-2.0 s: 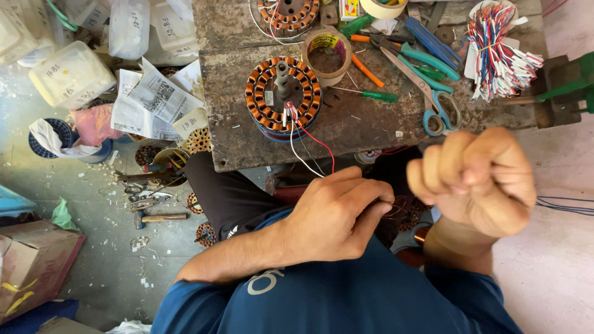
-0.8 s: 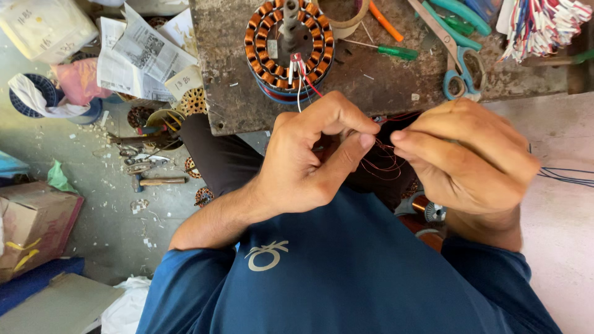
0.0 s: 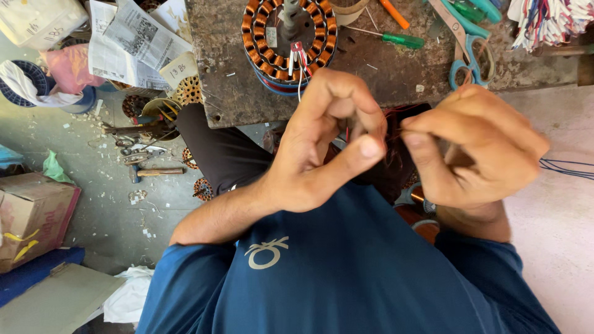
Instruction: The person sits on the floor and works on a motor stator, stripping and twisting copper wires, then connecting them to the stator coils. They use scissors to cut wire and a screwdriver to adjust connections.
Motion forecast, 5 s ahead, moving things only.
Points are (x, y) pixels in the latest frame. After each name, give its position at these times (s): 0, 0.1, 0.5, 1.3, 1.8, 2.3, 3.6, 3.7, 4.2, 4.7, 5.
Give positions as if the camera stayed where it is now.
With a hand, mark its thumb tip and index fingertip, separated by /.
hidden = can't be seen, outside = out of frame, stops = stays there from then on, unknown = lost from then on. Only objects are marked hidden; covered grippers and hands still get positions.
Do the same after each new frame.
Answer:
thin copper wire: (394, 139) (400, 130) (398, 144) (396, 167) (402, 171) (403, 167) (390, 172) (391, 160) (397, 180) (389, 184) (365, 194)
left hand: (380, 143)/(364, 115) (379, 156)/(368, 119) (381, 152)/(378, 142) (388, 170)/(387, 155) (390, 170)/(388, 161) (399, 166)/(395, 149) (371, 166)/(373, 144) (357, 160)/(351, 139) (367, 172)/(392, 150) (363, 162)/(376, 152) (352, 174)/(341, 174)
right hand: (401, 119)/(413, 115) (410, 120)/(424, 113) (412, 133)/(435, 120) (398, 161)/(422, 155) (405, 163)/(429, 162) (409, 161)/(427, 164) (398, 168)/(410, 169) (423, 160)/(437, 154) (402, 156)/(419, 156) (391, 161)/(407, 159) (371, 185)/(378, 177)

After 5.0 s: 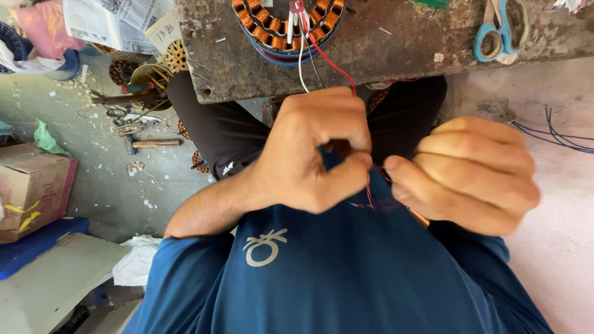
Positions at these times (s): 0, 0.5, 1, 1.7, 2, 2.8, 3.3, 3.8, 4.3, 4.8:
thin copper wire: (375, 182) (403, 151) (408, 144) (404, 134) (401, 114) (370, 124) (376, 132) (389, 129) (385, 133) (374, 130)
left hand: (361, 159)/(348, 159) (376, 164)/(390, 155) (404, 150)/(407, 143) (396, 135)/(382, 129) (380, 134)/(383, 125) (362, 111)/(352, 112) (375, 137)/(374, 122) (377, 138)/(368, 125) (378, 143)/(372, 125) (346, 111)/(355, 100)
right hand: (382, 171)/(390, 163) (408, 129)/(419, 120) (412, 135)/(417, 128) (401, 125)/(425, 115) (404, 108)/(422, 109) (370, 119)/(379, 120) (389, 132)/(396, 134) (403, 131)/(409, 136) (394, 132)/(402, 129) (388, 128)/(403, 120)

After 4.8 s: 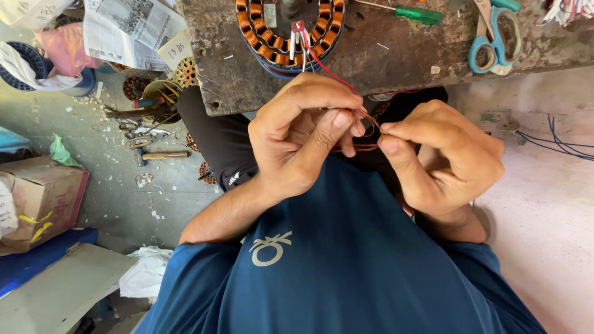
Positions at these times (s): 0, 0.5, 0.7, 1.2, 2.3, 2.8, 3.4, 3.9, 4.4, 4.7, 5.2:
thin copper wire: (369, 132) (376, 144) (378, 147) (377, 137) (387, 167) (401, 172) (436, 185) (443, 184) (431, 171) (442, 161) (382, 133)
left hand: (343, 114)/(350, 104) (366, 136)/(367, 121) (369, 135)/(375, 120) (371, 145)/(363, 116) (378, 135)/(365, 129) (378, 183)/(367, 152) (390, 151)/(362, 173) (408, 182)/(375, 178) (405, 190)/(378, 192) (377, 188)/(364, 193) (363, 147)/(350, 128)
right hand: (383, 130)/(397, 122) (386, 136)/(405, 127) (389, 137)/(408, 127) (381, 123)/(396, 122) (402, 169)/(411, 156) (427, 179)/(431, 155) (465, 211)/(435, 198) (460, 194)/(449, 178) (446, 173)/(467, 153) (466, 170)/(481, 153) (403, 133)/(423, 120)

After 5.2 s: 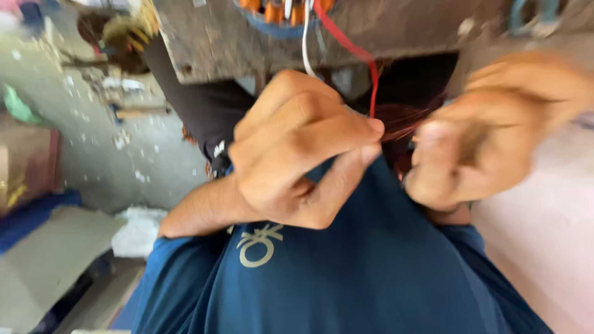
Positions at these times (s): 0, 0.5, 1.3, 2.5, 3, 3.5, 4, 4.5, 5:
thin copper wire: (401, 125) (375, 134) (384, 144) (426, 193) (454, 179) (509, 122) (380, 137) (389, 54) outside
left hand: (378, 145)/(367, 125) (367, 139)/(367, 125) (380, 173)/(381, 146) (425, 194)/(443, 129) (448, 173)/(473, 170) (389, 130)/(413, 135) (376, 152)/(377, 137) (245, 50)/(242, 58) (248, 42)/(231, 31)
right hand: (424, 123)/(446, 107) (380, 137)/(395, 119) (402, 131)/(411, 125) (434, 191)/(435, 189) (456, 160)/(448, 146) (506, 119)/(519, 108) (375, 142)/(395, 130) outside outside

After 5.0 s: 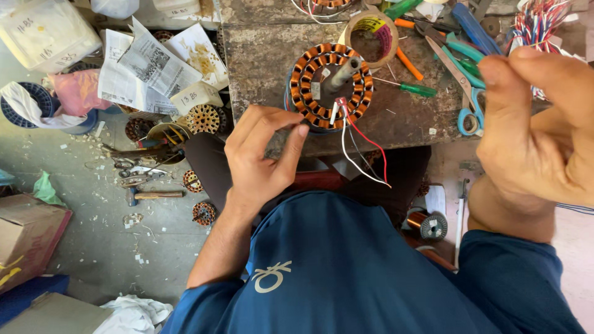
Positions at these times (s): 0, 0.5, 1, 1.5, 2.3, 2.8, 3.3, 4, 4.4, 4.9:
thin copper wire: (399, 87) (373, 155) (404, 150) (424, 75) (376, 51) (375, 57) (375, 62) (375, 52) hidden hidden
left hand: (304, 123)/(297, 116) (350, 165)/(366, 143) (352, 168)/(336, 131) (340, 145)/(319, 106) (388, 286)/(398, 268) (392, 280)/(404, 271) (382, 273)/(409, 264) (332, 242)/(336, 219) (318, 183)/(312, 175) (314, 83)/(299, 76)
right hand: (487, 89)/(510, 77) (378, 172)/(377, 156) (456, 169)/(454, 153) (497, 89)/(504, 57) (402, 53)/(391, 42) (396, 61)/(386, 63) (395, 58)/(389, 49) (408, 58)/(400, 47) (404, 62)/(398, 51) (399, 63)/(397, 52)

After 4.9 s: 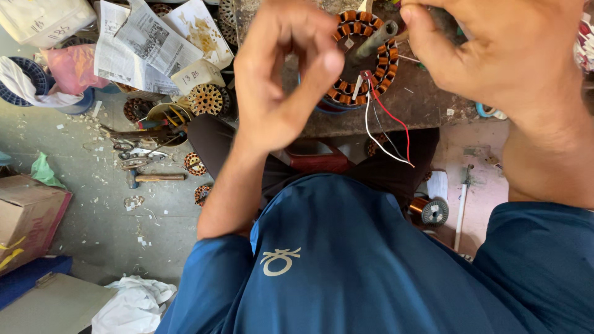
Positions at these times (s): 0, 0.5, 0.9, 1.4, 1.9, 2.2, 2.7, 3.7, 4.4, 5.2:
thin copper wire: hidden hidden (415, 38) (415, 154) (434, 118) (422, 115) (405, 132) (404, 112) (419, 36) hidden
left hand: (338, 58)/(322, 50) (342, 4)/outside (380, 34)/outside (385, 159)/(395, 139) (344, 137)/(339, 108) (393, 141)/(399, 115) (378, 139)/(388, 111) (360, 115)/(351, 111) (316, 86)/(302, 68) (355, 112)/(328, 72)
right hand: (426, 38)/(426, 24) (424, 43)/(424, 30) (432, 48)/(433, 35) (440, 167)/(433, 157) (442, 134)/(458, 110) (436, 127)/(454, 97) (449, 131)/(435, 125) (471, 118)/(453, 119) (511, 48)/(521, 15) (490, 79)/(479, 62)

